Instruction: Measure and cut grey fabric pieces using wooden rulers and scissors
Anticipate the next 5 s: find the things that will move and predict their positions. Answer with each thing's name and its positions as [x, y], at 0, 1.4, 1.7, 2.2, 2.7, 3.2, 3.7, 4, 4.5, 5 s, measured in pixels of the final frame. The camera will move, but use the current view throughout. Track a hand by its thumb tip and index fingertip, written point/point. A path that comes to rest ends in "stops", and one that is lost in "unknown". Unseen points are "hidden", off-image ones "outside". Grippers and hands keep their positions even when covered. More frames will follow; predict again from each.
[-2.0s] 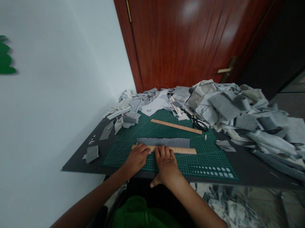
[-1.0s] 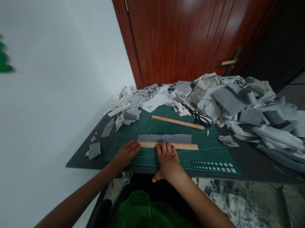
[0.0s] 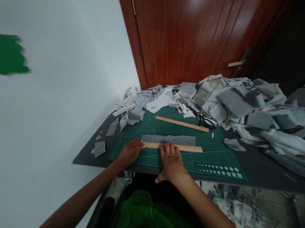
small pink tailor's chalk: [143, 148] [145, 147] [148, 148] [145, 147] [162, 140] [164, 141] [173, 137] [179, 134] [208, 125] hidden
left hand: [141, 147]/[144, 149] [143, 148]/[146, 149] [146, 148]/[148, 150] [143, 147]/[146, 149] [163, 139]/[164, 141] [164, 141]/[166, 142] [165, 141]/[167, 143] [166, 143]/[169, 145] [170, 149]/[173, 152] [173, 156]/[172, 150]
right hand: [157, 184]/[161, 144] [157, 184]/[161, 145] [157, 184]/[161, 144] [158, 184]/[161, 144] [157, 182]/[161, 143] [164, 148]/[165, 137] [168, 144]/[163, 141] [181, 135]/[179, 136] [205, 125]/[205, 126] [202, 131]/[203, 131]

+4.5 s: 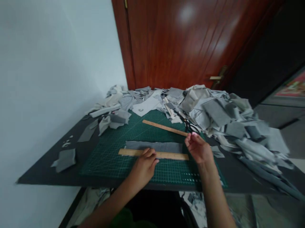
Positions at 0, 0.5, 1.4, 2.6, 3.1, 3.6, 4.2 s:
narrow wooden ruler: [166, 128] [166, 130] [167, 128] [167, 129] [170, 131] [170, 131] [172, 129]
left hand: [156, 159]/[159, 162] [159, 166]/[159, 160] [156, 162]/[158, 156] [157, 161]/[157, 156] [151, 159]/[157, 157] [151, 155]/[156, 160] [172, 146]/[173, 138]
right hand: [192, 134]/[192, 134] [189, 139]/[188, 139] [176, 141]/[179, 148] [173, 137]/[172, 142] [161, 161]/[158, 156] [146, 187]/[153, 155] [145, 194]/[153, 160]

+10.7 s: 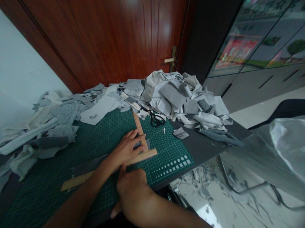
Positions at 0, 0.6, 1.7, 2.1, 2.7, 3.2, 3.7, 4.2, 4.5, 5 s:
right hand: [111, 226]/[121, 175] [112, 227]/[121, 172] [110, 222]/[119, 170] [113, 221]/[121, 171] [113, 221]/[121, 168] [112, 224]/[121, 171] [112, 224]/[122, 169] [114, 220]/[122, 178] [115, 219]/[122, 175] [113, 221]/[122, 178]

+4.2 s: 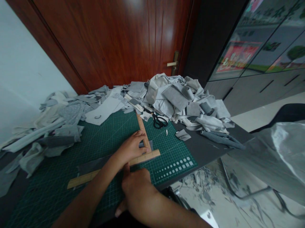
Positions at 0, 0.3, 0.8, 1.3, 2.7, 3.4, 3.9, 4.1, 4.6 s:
right hand: [118, 219]/[125, 177] [119, 218]/[125, 175] [117, 220]/[125, 178] [118, 222]/[124, 169] [152, 138]/[150, 140] [152, 141]/[148, 144] [152, 141]/[149, 146] [152, 140]/[149, 141] [153, 140]/[149, 141]

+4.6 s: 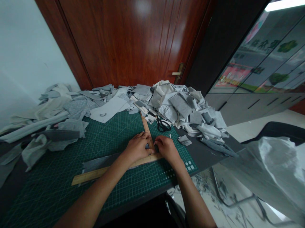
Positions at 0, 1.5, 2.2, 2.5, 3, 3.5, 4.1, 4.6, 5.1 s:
small pink tailor's chalk: [156, 144] [155, 143] [156, 148] [157, 149] [156, 150] [157, 152] [155, 149] [154, 143] [156, 149]
right hand: [157, 142]/[154, 143] [157, 141]/[152, 142] [157, 146]/[155, 148] [159, 148]/[156, 151] [158, 148]/[155, 150] [158, 149]/[155, 151] [158, 146]/[155, 149] [155, 141]/[152, 143] [158, 147]/[154, 150]

